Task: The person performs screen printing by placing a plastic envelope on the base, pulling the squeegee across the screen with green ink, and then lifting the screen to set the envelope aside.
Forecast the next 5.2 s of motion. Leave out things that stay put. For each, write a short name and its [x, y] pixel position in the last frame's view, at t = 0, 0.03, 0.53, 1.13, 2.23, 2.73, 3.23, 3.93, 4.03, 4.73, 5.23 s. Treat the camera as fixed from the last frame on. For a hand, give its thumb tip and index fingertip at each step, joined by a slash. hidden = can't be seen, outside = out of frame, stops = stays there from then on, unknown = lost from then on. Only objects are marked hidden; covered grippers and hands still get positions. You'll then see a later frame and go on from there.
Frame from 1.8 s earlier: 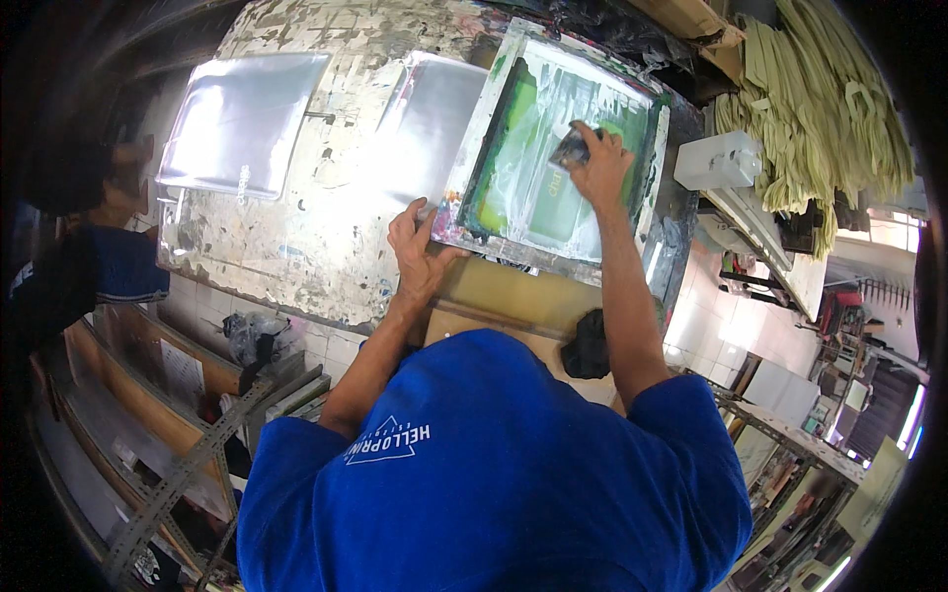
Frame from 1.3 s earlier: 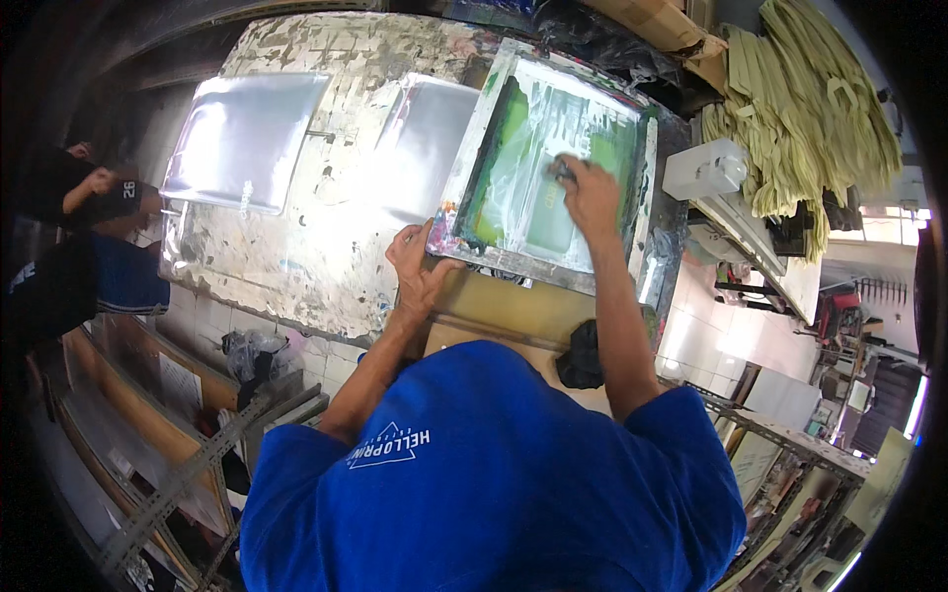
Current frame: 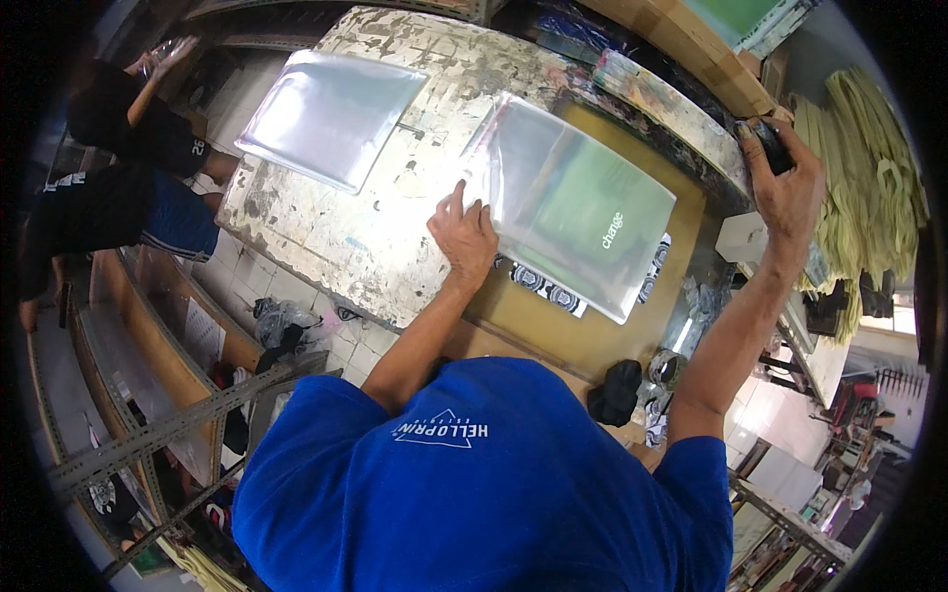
small dark squeegee: [767, 145] [769, 144] [773, 146] [777, 155] [769, 166] stops
clear plastic envelope: [570, 207] [572, 206] [463, 186] [282, 173] [286, 156] [286, 156] [286, 156] [286, 156] hidden hidden hidden
left hand: [484, 211]/[478, 204] [486, 206]/[481, 199] [331, 136]/[334, 128] [210, 212]/[210, 210] [396, 118]/[397, 95] [393, 120]/[395, 115] [386, 118]/[391, 108] [385, 119]/[389, 106] [386, 118]/[388, 106] [396, 120]/[391, 82] [397, 114]/[389, 94]
right hand: [745, 133]/[760, 119] [745, 133]/[760, 120] [751, 135]/[763, 122] [755, 144]/[767, 126] [748, 156]/[763, 139] stops

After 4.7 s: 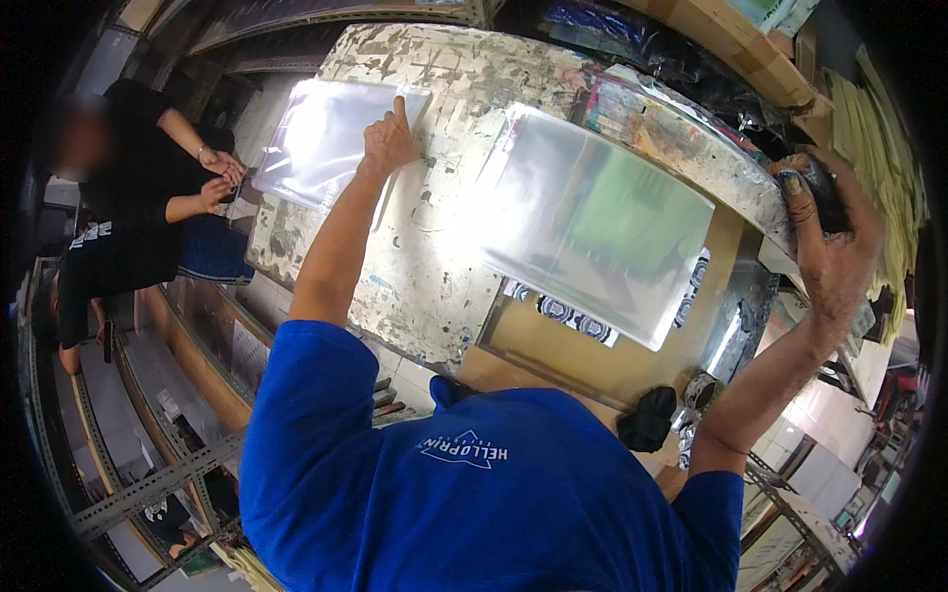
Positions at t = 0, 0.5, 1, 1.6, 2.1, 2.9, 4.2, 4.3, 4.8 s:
screen printing frame with green mesh: [693, 141] [689, 140] [685, 139] [687, 144] [689, 136] [655, 224] stops
small dark squeegee: [818, 195] [819, 193] [819, 197] [818, 196] [818, 177] [678, 222] [628, 297] [628, 294] [676, 198]
stack of clear plastic envelopes: [338, 145] [340, 146] [334, 144] [346, 149] [361, 155] stops
left hand: [407, 144]/[395, 105] [407, 138]/[396, 116] [400, 133]/[395, 107] [414, 142]/[413, 121] [467, 202]/[440, 179] [556, 318]/[527, 259] stops
right hand: [786, 180]/[802, 151] [789, 180]/[810, 151] [787, 186]/[805, 154] [784, 182]/[803, 153] [787, 169]/[810, 141] [686, 231]/[693, 210] [626, 311]/[631, 266] [625, 308]/[631, 262] [676, 204]/[681, 171]

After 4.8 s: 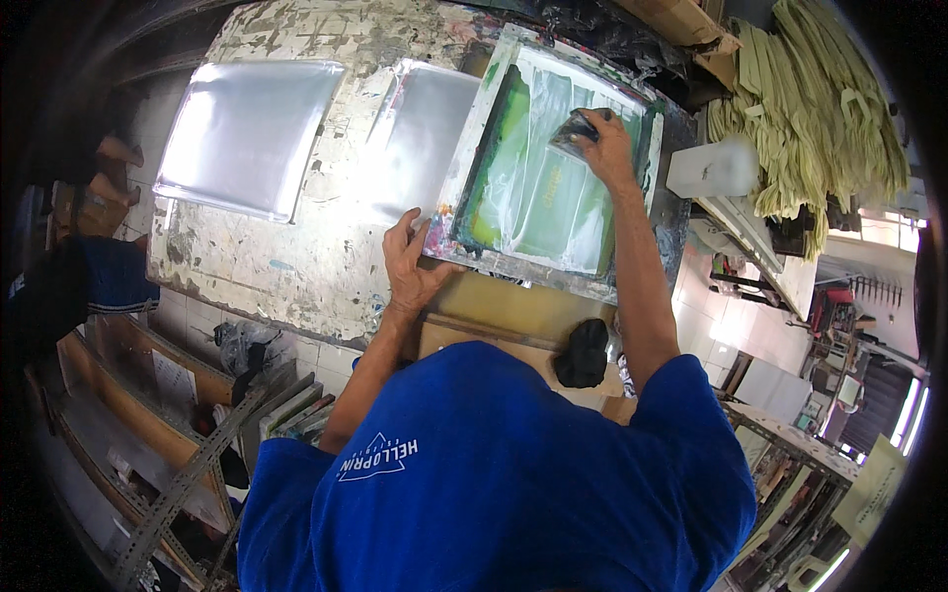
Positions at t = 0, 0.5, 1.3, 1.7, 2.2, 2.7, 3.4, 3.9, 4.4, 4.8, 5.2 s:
screen printing frame with green mesh: [554, 158] [565, 161] [589, 86] [587, 79] [593, 80] [595, 141] [557, 159] [558, 159] [565, 161] [611, 128] [638, 85]
small dark squeegee: [575, 135] [564, 232] [696, 102] [700, 94] [701, 103] [653, 175] [540, 228] [573, 133] [560, 224] [664, 140] [696, 79]
clear plastic envelope: [419, 141] [419, 141] [490, 172] [424, 166] [223, 183] [221, 173] stops
left hand: [464, 268]/[430, 220] [468, 254]/[427, 207] [407, 193]/[403, 192] [289, 136]/[292, 129] [163, 223]/[164, 221] [313, 170]/[294, 137] [459, 264]/[424, 220] [460, 266]/[427, 222] [458, 256]/[422, 214] [434, 170]/[402, 123] [399, 219]/[369, 204]
right hand: [575, 140]/[578, 108] [552, 241]/[564, 211] [659, 98]/[687, 75] [663, 91]/[688, 69] [666, 96]/[690, 71] [623, 171]/[654, 144] [536, 243]/[539, 199] [569, 142]/[575, 108] [558, 233]/[559, 204] [628, 146]/[659, 115] [684, 72]/[707, 54]

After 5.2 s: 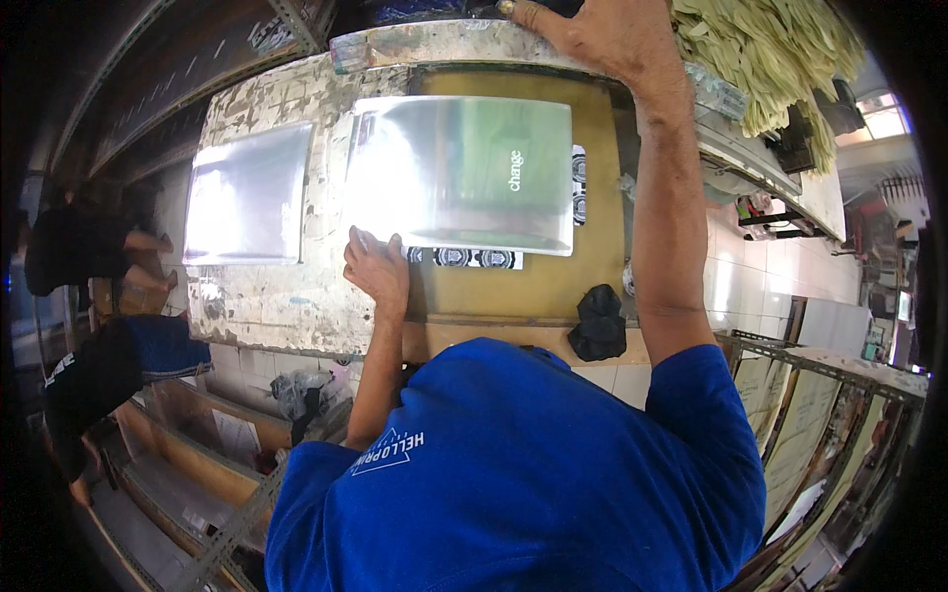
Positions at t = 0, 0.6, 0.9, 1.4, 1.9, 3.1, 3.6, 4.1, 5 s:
screen printing frame with green mesh: [496, 40] [499, 38] [507, 39] [513, 43] [492, 42] [474, 42] [452, 49] [482, 69] [514, 145]
small dark squeegee: [545, 7] hidden hidden hidden hidden outside [585, 9] [584, 53] [525, 181]
clear plastic envelope: [462, 173] [462, 173] [462, 173] [462, 173] [462, 180] [257, 230] [231, 230] stops
left hand: [395, 239]/[366, 232] [390, 238]/[363, 232] [390, 237]/[364, 232] [387, 235]/[372, 229] [383, 215]/[372, 207] [223, 278]/[208, 279] [184, 302]/[175, 313] [288, 208]/[254, 203] [459, 266]/[417, 234]
right hand: [520, 7]/outside [517, 3]/outside [516, 3]/outside [512, 6]/outside outside [540, 8]/outside [559, 17]/outside [558, 65]/[564, 30] [527, 198]/[516, 155]

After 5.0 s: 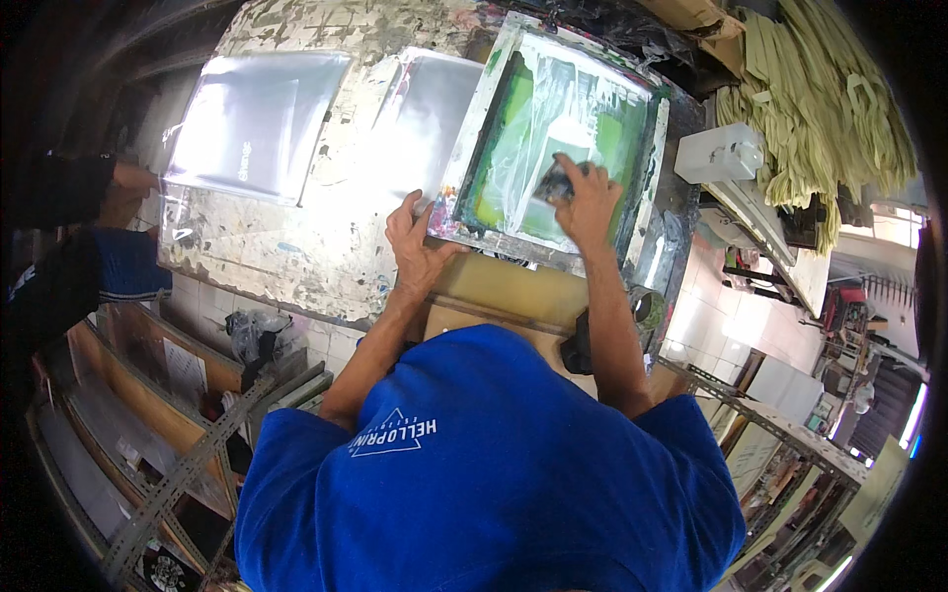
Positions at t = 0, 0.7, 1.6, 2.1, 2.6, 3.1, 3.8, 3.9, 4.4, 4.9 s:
screen printing frame with green mesh: [560, 144] [564, 142] [650, 57] [649, 57] [643, 51] [616, 31] [600, 38] [595, 40] [583, 80] [565, 144]
small dark squeegee: [558, 182] [572, 161] hidden hidden hidden [726, 54] [723, 66] [720, 65] [693, 110] [564, 212]
clear plastic envelope: [422, 126] [422, 126] [422, 126] [501, 151] [509, 157] [303, 137] [231, 173] [225, 190] [228, 165] [228, 165]
left hand: [468, 249]/[434, 204] [472, 245]/[435, 199] [407, 197]/[386, 186] [386, 194]/[364, 191] [383, 147]/[380, 142] [221, 170]/[224, 166] [166, 244]/[163, 246] [164, 246]/[159, 251] [254, 169]/[227, 156] [469, 244]/[437, 196]
right hand: [555, 199]/[559, 154] [571, 174]/[570, 150] [691, 37]/[711, 27] [682, 28]/[700, 29] [689, 31]/[701, 29] [687, 28]/[701, 17] [694, 58]/[707, 38] [692, 60]/[705, 40] [664, 104]/[684, 83] [564, 211]/[570, 178]

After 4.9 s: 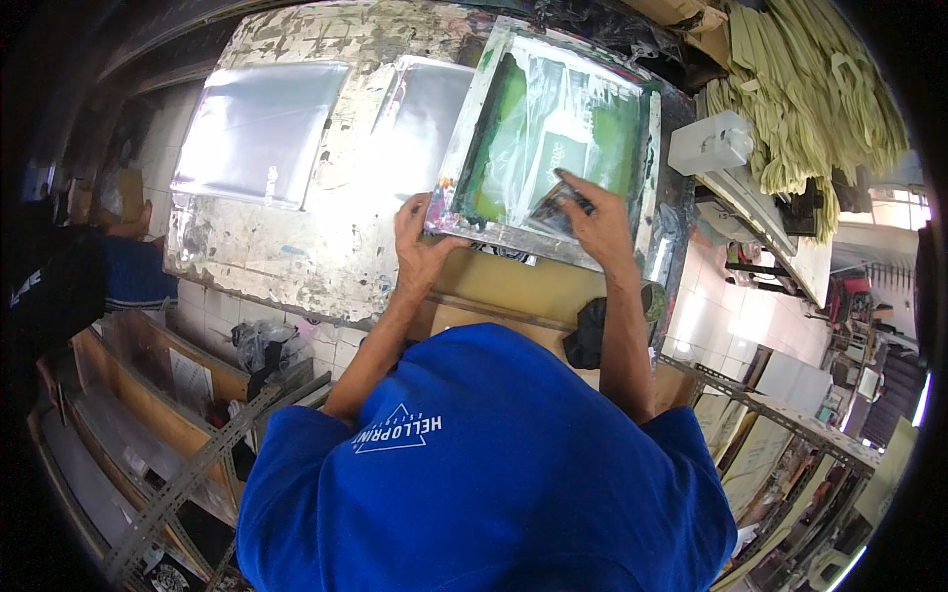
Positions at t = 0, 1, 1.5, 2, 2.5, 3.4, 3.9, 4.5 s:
screen printing frame with green mesh: [557, 141] [554, 137] [582, 116] [604, 61] [604, 65] [575, 45] stops
small dark squeegee: [558, 206] [569, 130] [615, 151] [674, 49] [673, 49] [679, 44] [681, 45] [687, 53]
clear plastic envelope: [419, 130] [419, 130] [419, 130] [419, 130] [419, 130] [419, 130] [497, 155] [247, 162]
left hand: [468, 242]/[435, 197] [469, 243]/[433, 201] [456, 173]/[445, 164] [599, 454]/[577, 449] [571, 443]/[574, 438] [411, 196]/[376, 187] [407, 155]/[399, 145] [205, 207]/[207, 202]
right hand: [559, 204]/[563, 172] [572, 140]/[568, 121] [594, 159]/[619, 133] [649, 51]/[674, 35] [650, 47]/[677, 36] [649, 40]/[674, 33] [654, 40]/[674, 24] [658, 46]/[678, 32]

